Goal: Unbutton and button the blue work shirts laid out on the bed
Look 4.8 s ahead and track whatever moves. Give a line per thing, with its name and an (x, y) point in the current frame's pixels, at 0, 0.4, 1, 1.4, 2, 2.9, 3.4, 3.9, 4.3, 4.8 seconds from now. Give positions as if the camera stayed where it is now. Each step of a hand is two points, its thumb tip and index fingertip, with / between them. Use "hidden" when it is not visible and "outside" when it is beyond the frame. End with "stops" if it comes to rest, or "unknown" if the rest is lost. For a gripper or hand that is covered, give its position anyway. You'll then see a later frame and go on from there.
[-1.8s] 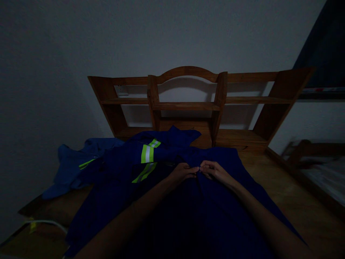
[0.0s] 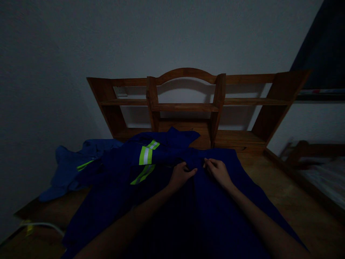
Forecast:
left hand: (197, 170)/(193, 170) (196, 168)/(192, 171) (194, 167)/(192, 176) (196, 169)/(194, 169) (195, 173)/(193, 172) (184, 156)/(186, 159) (176, 154)/(180, 155) (204, 183)/(201, 185) (181, 154)/(183, 153) (195, 169)/(196, 163)
right hand: (206, 160)/(205, 167) (214, 156)/(210, 163) (217, 154)/(213, 161) (219, 153)/(215, 160) (224, 151)/(218, 158) (221, 152)/(216, 159) (228, 158)/(230, 159) (224, 179)/(217, 158) (198, 166)/(202, 154) (201, 171)/(206, 173)

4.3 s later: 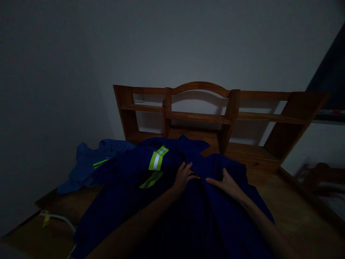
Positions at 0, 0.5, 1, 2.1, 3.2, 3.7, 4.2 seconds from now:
dark blue work shirt with reflective stripes: (183, 200) (183, 204) (183, 205) stops
left hand: (192, 163)/(193, 162) (206, 180)/(206, 173) (207, 182)/(208, 180) (207, 179)/(205, 177) (209, 183)/(210, 174) (207, 181)/(207, 176) (208, 182)/(209, 180)
right hand: (209, 177)/(213, 165) (212, 182)/(217, 186) (214, 182)/(213, 183) (211, 181)/(212, 177) (214, 182)/(213, 180) (212, 183)/(212, 183) (214, 181)/(214, 181)

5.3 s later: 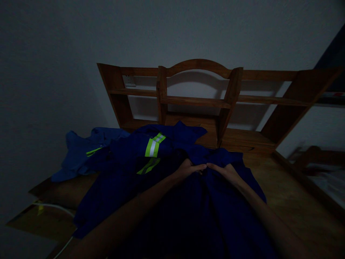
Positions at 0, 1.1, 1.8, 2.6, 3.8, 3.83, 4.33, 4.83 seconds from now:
left hand: (206, 166)/(206, 165) (198, 155)/(198, 160) (208, 167)/(205, 168) (206, 166)/(206, 169) (209, 169)/(205, 166) (209, 168)/(205, 166) (206, 167)/(201, 168) (196, 155)/(197, 154)
right hand: (211, 164)/(212, 164) (214, 157)/(212, 158) (216, 158)/(211, 158) (212, 165)/(216, 169) (210, 165)/(215, 171) (211, 164)/(215, 171) (210, 164)/(213, 170) (208, 167)/(209, 169)

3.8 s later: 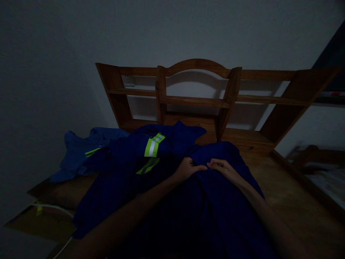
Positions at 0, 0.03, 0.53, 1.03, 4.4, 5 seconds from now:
dark blue work shirt with reflective stripes: (179, 191) (179, 191) (179, 191) (179, 190) (164, 149) (119, 151)
left hand: (208, 168)/(204, 166) (208, 168)/(204, 166) (205, 166)/(200, 168) (195, 155)/(196, 154) unknown
right hand: (209, 164)/(214, 170) (210, 164)/(214, 170) (209, 163)/(212, 169) (207, 166)/(208, 169) (196, 105)/(196, 107) (216, 162)/(210, 169)

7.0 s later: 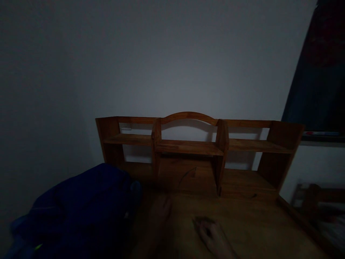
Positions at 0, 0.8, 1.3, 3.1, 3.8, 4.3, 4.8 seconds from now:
dark blue work shirt with reflective stripes: (81, 214) (81, 214) (56, 246) (260, 239) outside outside outside
left hand: (169, 207)/(172, 197) (132, 220)/(130, 207) (100, 222)/(90, 202) outside/(162, 258) outside/(112, 239) outside outside
right hand: (199, 225)/(199, 237) (204, 228)/(203, 239) (214, 223)/(213, 230) unknown

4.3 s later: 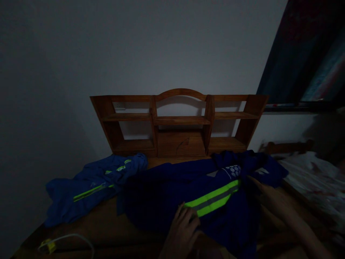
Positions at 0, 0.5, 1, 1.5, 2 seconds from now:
dark blue work shirt with reflective stripes: (205, 194) (202, 193) (195, 192) (199, 193) (198, 195)
left hand: (201, 232)/(204, 219) (153, 183)/(155, 187) (175, 200)/(170, 194) (183, 209)/(181, 199) (174, 211)/(176, 203)

